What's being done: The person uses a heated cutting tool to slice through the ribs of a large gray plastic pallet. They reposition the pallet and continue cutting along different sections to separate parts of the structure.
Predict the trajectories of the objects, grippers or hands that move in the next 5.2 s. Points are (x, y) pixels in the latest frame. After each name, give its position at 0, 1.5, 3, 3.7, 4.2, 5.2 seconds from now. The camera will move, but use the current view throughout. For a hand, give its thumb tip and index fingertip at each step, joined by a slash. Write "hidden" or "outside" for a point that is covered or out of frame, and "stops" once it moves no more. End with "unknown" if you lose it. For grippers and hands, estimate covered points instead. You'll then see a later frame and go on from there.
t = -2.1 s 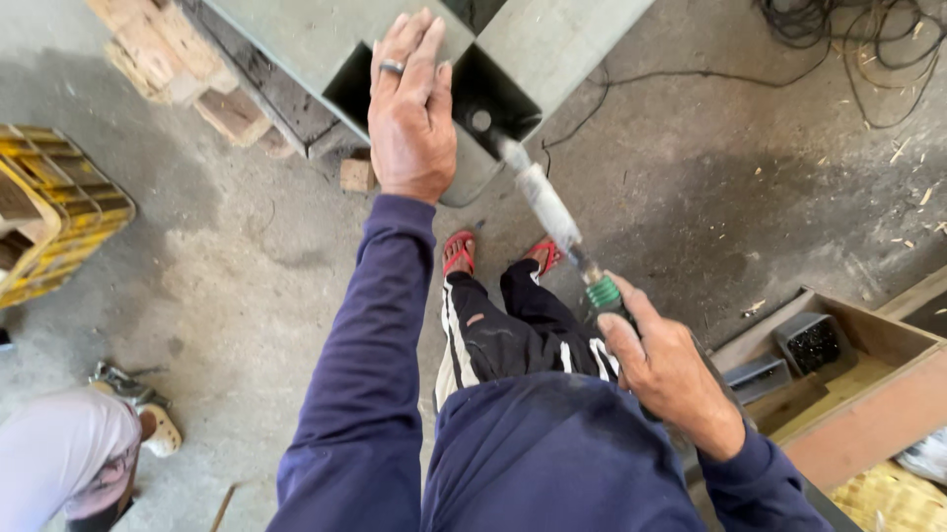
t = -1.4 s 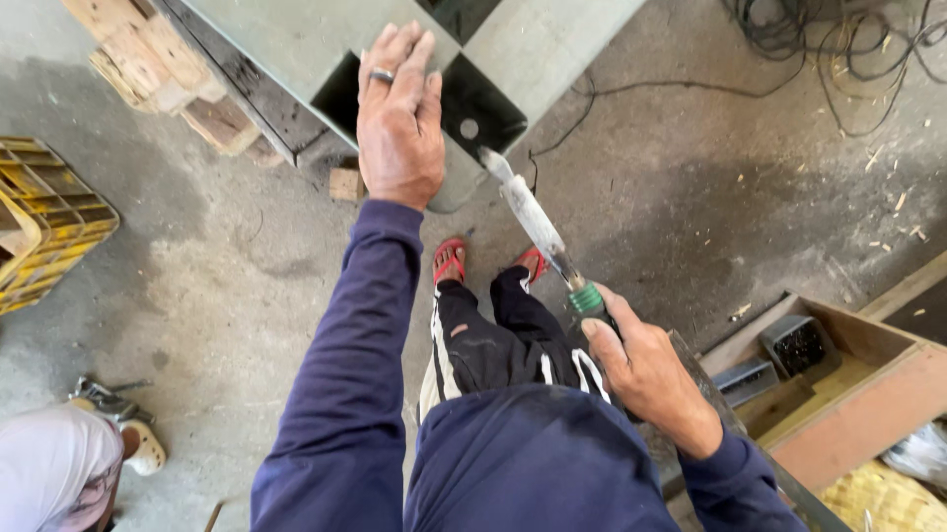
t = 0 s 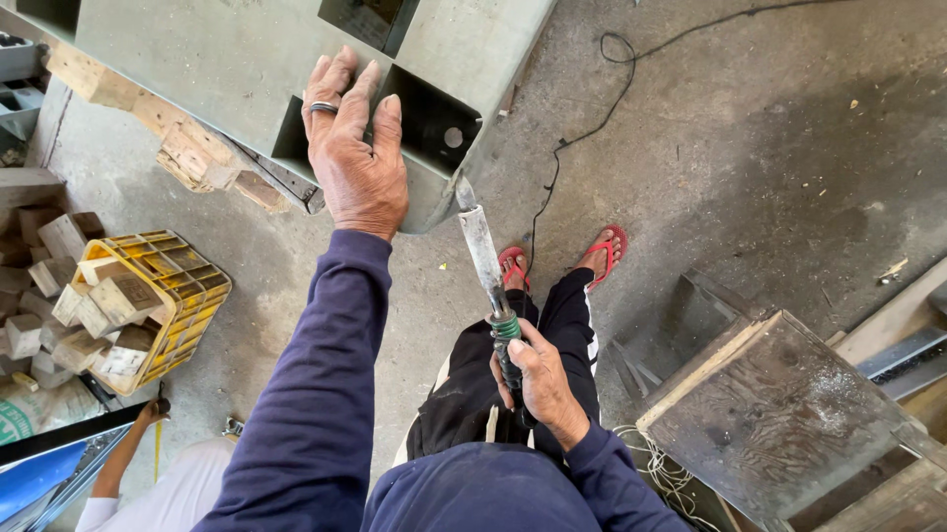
soldering iron with green and black handle: (500, 309) (489, 319) (494, 316) (560, 299) (671, 221) outside
left hand: (399, 71)/(379, 28) (396, 73)/(375, 27) (396, 82)/(376, 34) (400, 73)/(381, 28) (409, 76)/(384, 35) (426, 119)/(401, 91)
right hand: (515, 340)/(487, 323) (509, 346)/(471, 337) (513, 343)/(475, 331) (579, 345)/(570, 314) (741, 291)/(719, 199) outside

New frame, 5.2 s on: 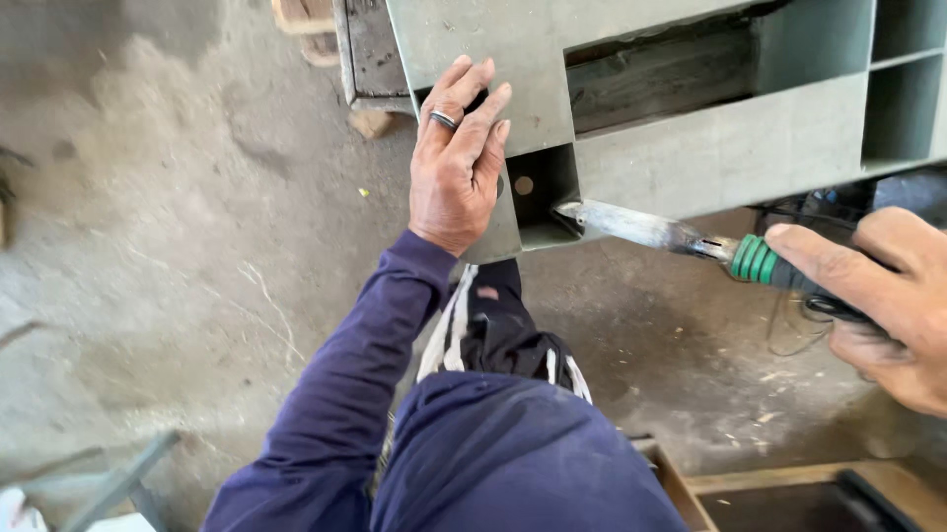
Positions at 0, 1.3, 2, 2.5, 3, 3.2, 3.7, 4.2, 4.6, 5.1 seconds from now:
soldering iron with green and black handle: (719, 250) (674, 181) (640, 165) (656, 172) (674, 170) (679, 167) (660, 165) (658, 166) (692, 168) (671, 175)
left hand: (502, 127)/(507, 91) (508, 139)/(440, 109) (504, 154)/(446, 149) (508, 150)/(445, 145) stops
right hand: (846, 311)/(780, 226) (840, 92)/(751, 103) (757, 56)/(672, 96) (803, 69)/(706, 111) (863, 56)/(742, 95) (859, 58)/(745, 97) (823, 36)/(711, 84) (830, 47)/(714, 83) (862, 87)/(755, 102) (851, 93)/(741, 103)

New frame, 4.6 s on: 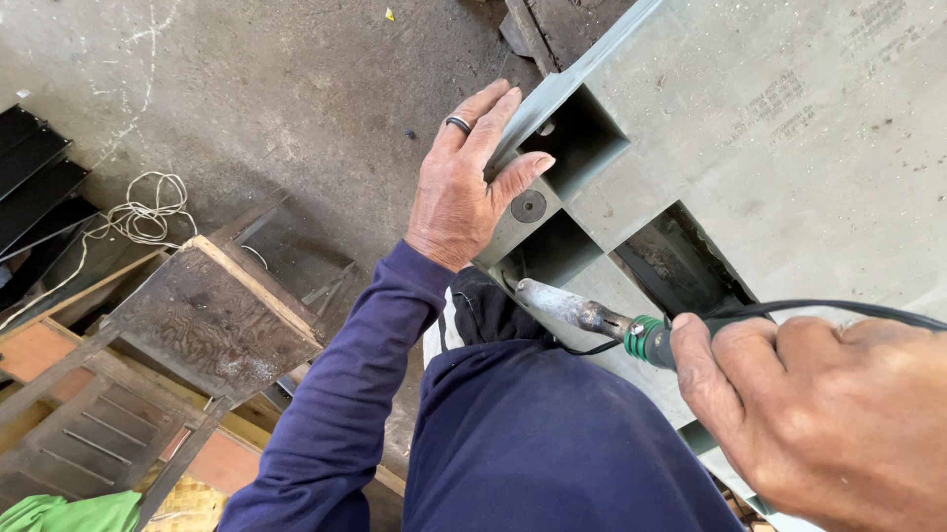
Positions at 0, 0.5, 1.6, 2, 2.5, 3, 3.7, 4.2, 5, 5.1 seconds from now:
soldering iron with green and black handle: (616, 325) (602, 316) (706, 301) (681, 298) (683, 310) (669, 291) (647, 285) (657, 270) (682, 193) (698, 201)
left hand: (546, 165)/(512, 92) (545, 166)/(511, 92) (474, 63)/(473, 32) (479, 220)/(474, 187) (599, 314)/(588, 278) (599, 318)/(588, 282) (575, 315)/(566, 288) (587, 316)/(589, 290) (662, 27)/outside outside
right hand: (735, 398)/(688, 337) (729, 396)/(684, 330) (765, 399)/(766, 328) (710, 375)/(694, 333) (735, 344)/(719, 338) (724, 332)/(707, 325) (687, 339)/(662, 308) (618, 311)/(621, 294) (618, 226)/(620, 214) (632, 231)/(624, 224)

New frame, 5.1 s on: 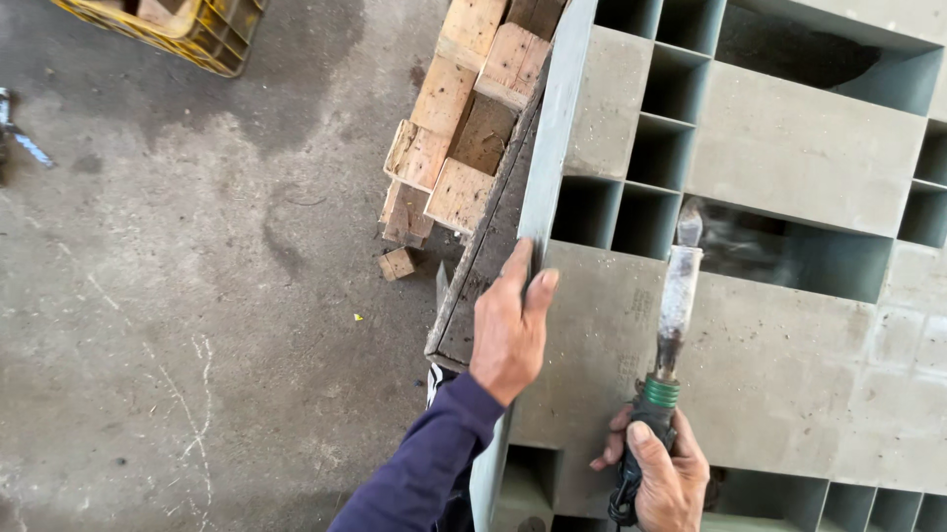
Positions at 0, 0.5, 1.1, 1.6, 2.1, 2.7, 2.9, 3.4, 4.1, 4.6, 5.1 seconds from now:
soldering iron with green and black handle: (664, 366) (680, 405) (664, 396) (672, 397) (658, 382) (656, 382) (651, 379) (639, 360) (620, 327) (823, 479) outside
left hand: (553, 276)/(524, 240) (580, 206)/(554, 185) (563, 203)/(544, 178) (567, 202)/(547, 176) (560, 193)/(559, 184) (571, 44)/(573, 50) (516, 57)/(543, 37) (552, 160)/(549, 147) (503, 120)/(498, 130) (652, 440)/(652, 460) outside
right hand: (637, 424)/(627, 412) (653, 452)/(653, 433) (636, 443)/(631, 427) (643, 442)/(639, 424) (630, 429)/(621, 413) (631, 433)/(628, 403) (628, 428)/(624, 398) (612, 411)/(601, 395) (605, 382)/(586, 365) outside/(787, 516) outside

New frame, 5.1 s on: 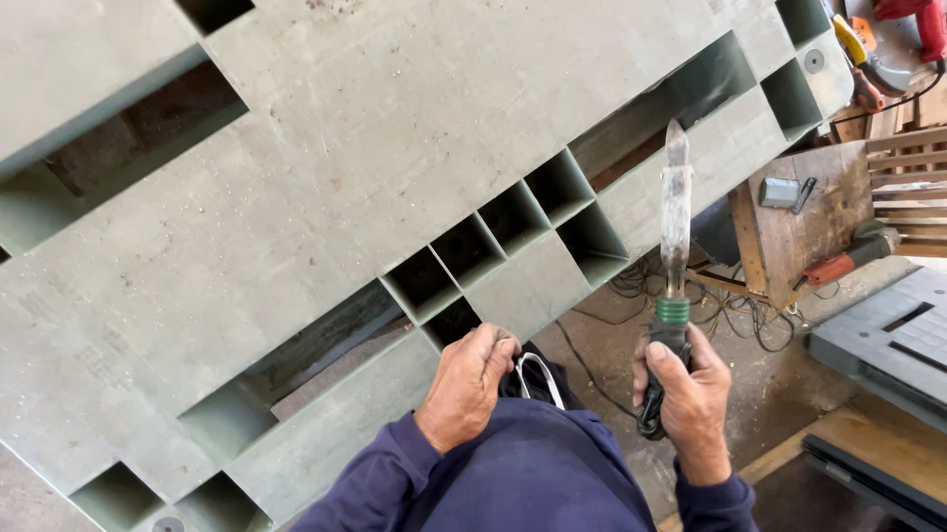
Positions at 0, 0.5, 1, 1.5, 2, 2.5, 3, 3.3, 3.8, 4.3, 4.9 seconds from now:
soldering iron with green and black handle: (673, 288) (665, 230) (703, 144) (654, 169) (672, 243) (600, 369) (566, 340) (565, 328) (555, 324) stops
left hand: (509, 340)/(509, 347) (570, 309)/(551, 326) (656, 266)/(659, 260) (628, 264)/(625, 256) (542, 229)/(544, 239) (546, 121)/(516, 137) (545, 150)/(539, 142) (544, 181)/(532, 172) (527, 214)/(529, 201) (530, 215)/(535, 201) (527, 211)/(537, 195)
right hand: (653, 343)/(648, 333) (659, 285)/(649, 273) (710, 212)/(695, 181) (690, 225)/(671, 196) (703, 308)/(687, 254) (626, 424)/(608, 393) (597, 388)/(550, 388) (589, 376)/(537, 350) (577, 370)/(523, 346) stops

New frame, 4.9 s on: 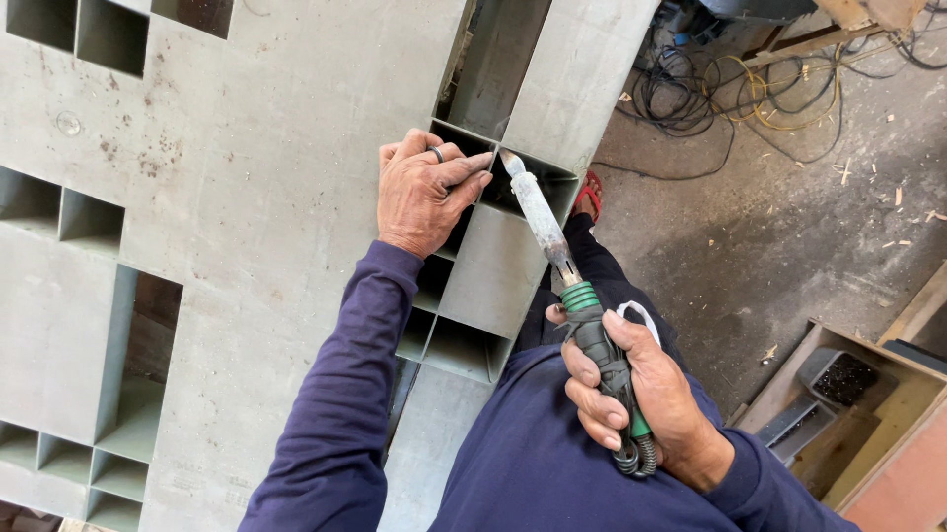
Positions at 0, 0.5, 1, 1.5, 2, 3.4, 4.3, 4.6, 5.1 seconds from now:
soldering iron with green and black handle: (570, 275) (570, 277) (570, 279) (570, 279) (570, 279) (664, 152) (730, 101) (741, 180) (675, 226)
left hand: (489, 177)/(490, 155) (491, 182)/(492, 157) (493, 182)/(495, 157) (495, 183)/(495, 158) (495, 183)/(499, 159) (461, 141)/(455, 149) (654, 227)/(657, 187) (494, 197)/(478, 181) (429, 51)/(413, 42)
right hand: (615, 311)/(554, 312) (612, 312)/(550, 314) (614, 313)/(549, 313) (613, 311)/(549, 312) (611, 311)/(549, 313) (790, 184)/(719, 124) (863, 143)/(794, 72) (805, 230)/(773, 217) (734, 256)/(698, 267)

